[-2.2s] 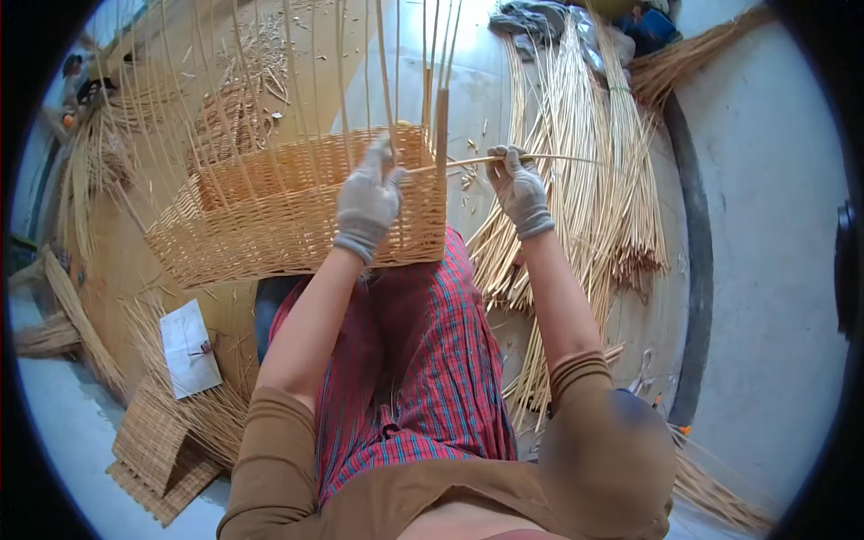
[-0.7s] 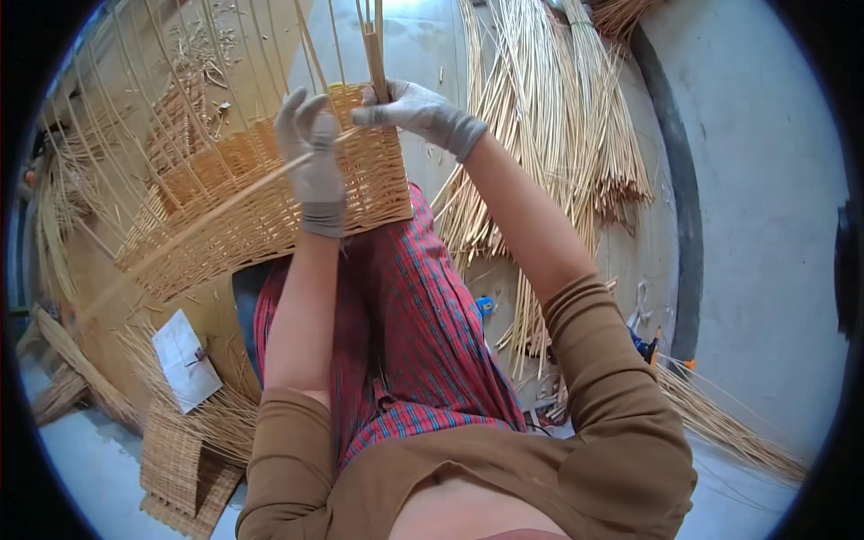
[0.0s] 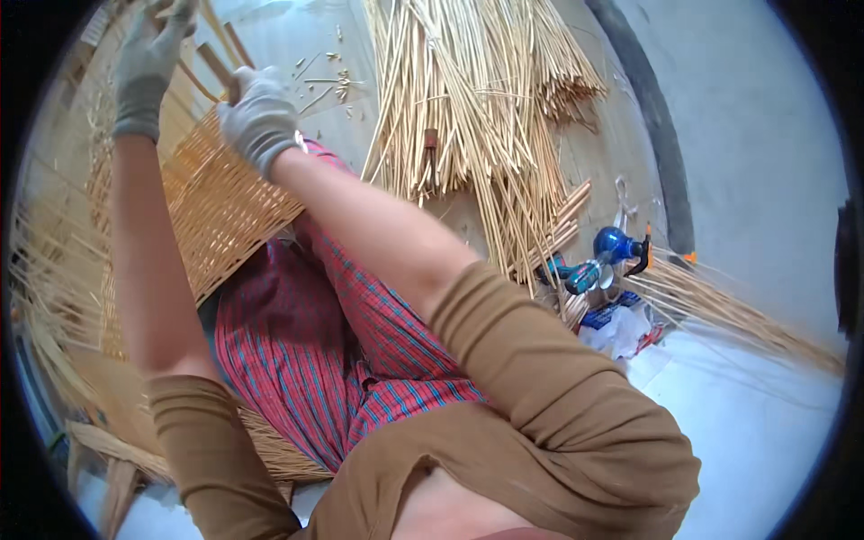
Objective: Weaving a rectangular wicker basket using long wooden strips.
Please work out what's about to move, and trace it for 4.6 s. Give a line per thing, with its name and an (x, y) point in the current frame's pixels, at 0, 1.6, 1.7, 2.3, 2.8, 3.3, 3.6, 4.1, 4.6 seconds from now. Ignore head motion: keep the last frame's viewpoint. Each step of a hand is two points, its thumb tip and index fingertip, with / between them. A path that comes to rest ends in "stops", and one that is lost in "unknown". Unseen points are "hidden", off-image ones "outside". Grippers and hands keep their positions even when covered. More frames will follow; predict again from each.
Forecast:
rectangular wicker basket: (203, 216) (184, 220) stops
bundle of long wicker strips: hidden (472, 120) (469, 118) (457, 123) (507, 166) (427, 106) (332, 109) (400, 285) (389, 249)
white tie ribbon: hidden (434, 30) (433, 29) hidden hidden hidden hidden (449, 234) (434, 233)
left hand: outside (297, 286)/(284, 267) (302, 288)/(288, 270) (316, 302)/(311, 289) (317, 294)/(314, 282) (305, 250)/(363, 174) (285, 361)/(277, 326) (329, 427)/(307, 405) (362, 316)/(336, 292)
right hand: (223, 107)/(234, 97) (520, 232)/(533, 219) (518, 229)/(528, 219) (464, 236)/(490, 209) (507, 217)/(495, 201) (411, 94)/(383, 68) (279, 295)/(267, 241) (387, 268)/(377, 248) (468, 225)/(474, 209)

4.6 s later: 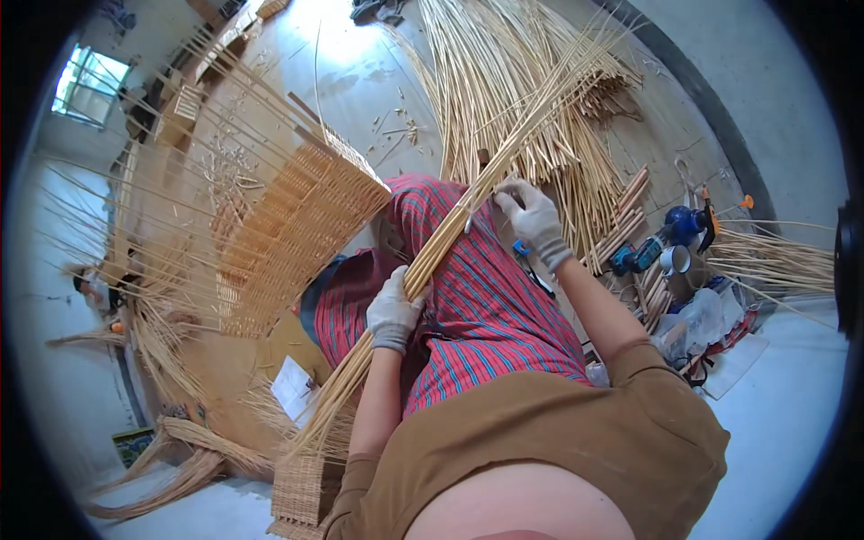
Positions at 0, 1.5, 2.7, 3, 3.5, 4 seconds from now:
bundle of long wicker strips: (445, 236) (447, 256) (439, 261) (468, 267) (467, 267) (467, 251)
white tie ribbon: (470, 213) (496, 211) (478, 236) (539, 126) (439, 269) (718, 278)
left hand: (426, 290)/(406, 273) (433, 298)/(413, 274) (436, 291)/(417, 292) (459, 306)/(440, 297) (455, 314)/(438, 303) (452, 314)/(439, 297)
right hand: (491, 201)/(502, 192) (491, 196)/(507, 189) (457, 211)/(468, 204) (536, 126)/(540, 122) (476, 285)/(472, 283) (723, 275)/(727, 283)

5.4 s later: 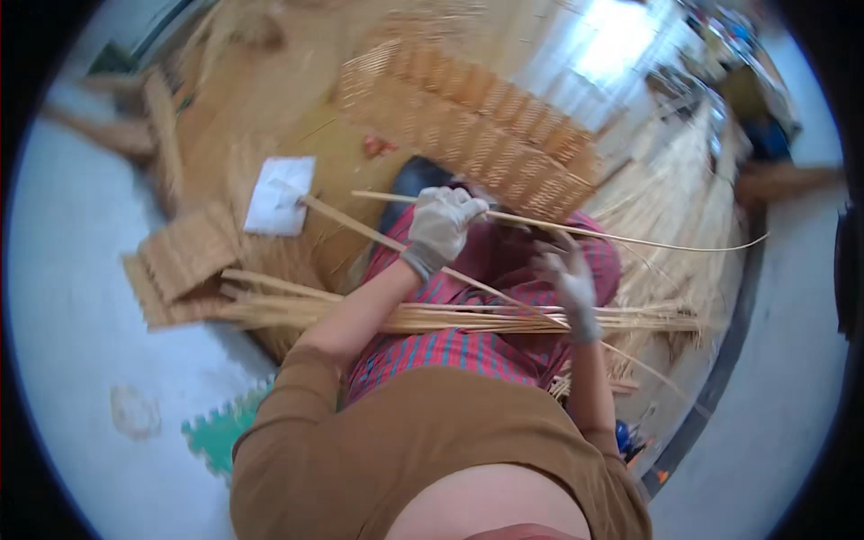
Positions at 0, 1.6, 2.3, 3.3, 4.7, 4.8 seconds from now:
long wicker strip: (560, 227) (612, 69) (625, 86) (622, 224) (661, 232) (658, 233)
left hand: (480, 217)/(480, 212) (555, 152)/(541, 156) (560, 146)/(544, 150) (551, 169)/(553, 163) (542, 157)/(555, 139) (542, 160)/(555, 146)
right hand: (548, 251)/(551, 232) (609, 91)/(624, 66) (609, 78)/(652, 77) (567, 188)/(577, 176) (614, 182)/(611, 161) (598, 143)/(593, 126)

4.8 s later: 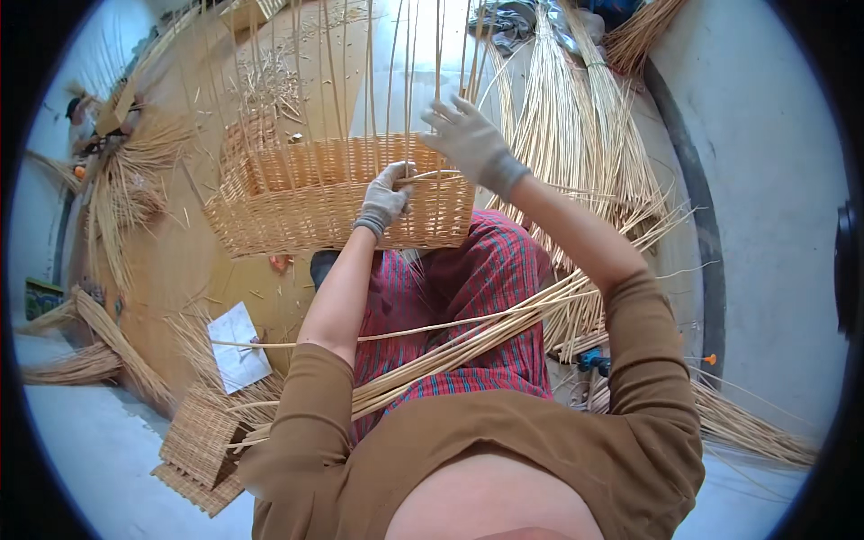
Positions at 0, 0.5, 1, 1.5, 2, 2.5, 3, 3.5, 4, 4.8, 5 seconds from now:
rectangular wicker basket: (340, 196) (334, 199) (341, 214) (336, 210) (341, 199) (343, 196) stops
long wicker strip: (553, 177) (540, 182) (510, 172) (538, 179) (538, 179) (538, 179) (538, 179) (538, 179) (538, 179) (550, 187) (552, 167)
long wicker strip: (439, 327) (439, 327) (439, 327) (433, 231) (522, 179) (537, 180) (410, 62) (560, 178) (495, 132) (546, 198) (553, 189)
left hand: (411, 189)/(413, 168) (414, 187)/(416, 166) (388, 208)/(385, 180) (330, 270)/(329, 263) (354, 201)/(339, 164) (406, 178)/(401, 179) (396, 166)/(387, 185) (414, 170)/(389, 183) (458, 163)/(448, 171) (439, 196)/(453, 166) (440, 194)/(452, 165)
right hand: (440, 146)/(426, 135) (448, 158)/(448, 132) (445, 234)/(441, 195) (453, 270)/(452, 255) (561, 186)/(561, 186) (529, 181)/(530, 181) (403, 48)/(413, 11) (515, 175)/(510, 173) (503, 118)/(512, 120) (492, 181)/(491, 172) (482, 174)/(485, 168)

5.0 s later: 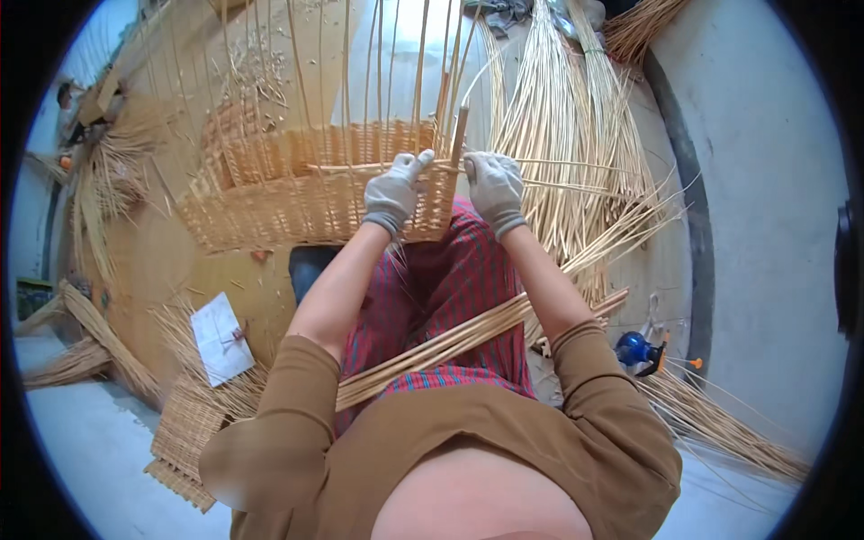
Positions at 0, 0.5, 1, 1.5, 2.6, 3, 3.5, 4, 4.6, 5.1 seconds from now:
rectangular wicker basket: (321, 189) (332, 190) (329, 202) (328, 205) (316, 212) (316, 212) (311, 212) (324, 206) stops
long wicker strip: (540, 162) (540, 143) (530, 132) (535, 128) (549, 134) stops
long wicker strip: (540, 184) (544, 153) (533, 153) (531, 168) stops
long wicker strip: hidden hidden hidden hidden (458, 209) (493, 166) (498, 169) (401, 76) (505, 159) (466, 109)
left hand: (419, 185)/(432, 155) (335, 189)/(333, 161) (344, 195)/(334, 172) (367, 186)/(365, 168) (296, 259)/(296, 248) (318, 221)/(315, 211) (317, 185)/(299, 167) (354, 177)/(349, 191) (363, 170)/(342, 182) (406, 156)/(400, 173)
right hand: (464, 165)/(468, 159) (468, 152)/(461, 144) (464, 148)/(463, 140) (395, 172)/(398, 152) (493, 208)/(495, 202) (453, 176)/(451, 165) (464, 169)/(468, 171) (373, 86)/(376, 64) (469, 150)/(457, 150) (436, 98)/(445, 78)

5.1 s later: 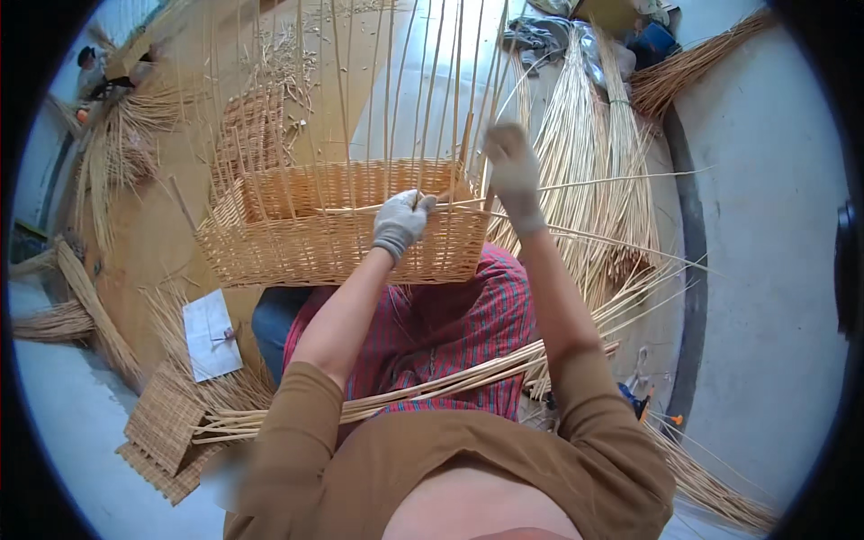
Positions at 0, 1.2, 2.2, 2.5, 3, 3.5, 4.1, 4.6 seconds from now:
rectangular wicker basket: (344, 225) (337, 222) (324, 233) (326, 234) (333, 223) stops
bundle of long wicker strips: (445, 385) (425, 378) (438, 387) stops
long wicker strip: (493, 148) (573, 209) stops
long wicker strip: hidden hidden (473, 204) (475, 199) (417, 133) (388, 41) (508, 151) (428, 94)
left hand: (433, 191)/(423, 206) (378, 269)/(380, 259) (308, 229)/(292, 200) (349, 197)/(340, 190) (352, 195)/(344, 207) (352, 186)/(349, 206) (364, 187)/(345, 201) (408, 182)/(405, 198)
right hand: (477, 141)/(489, 123) (433, 371)/(436, 365) (436, 200)/(435, 196) (426, 198)/(425, 198) (378, 158)/(383, 138) (375, 52)/(391, 38) (458, 182)/(439, 184) (428, 118)/(431, 94)

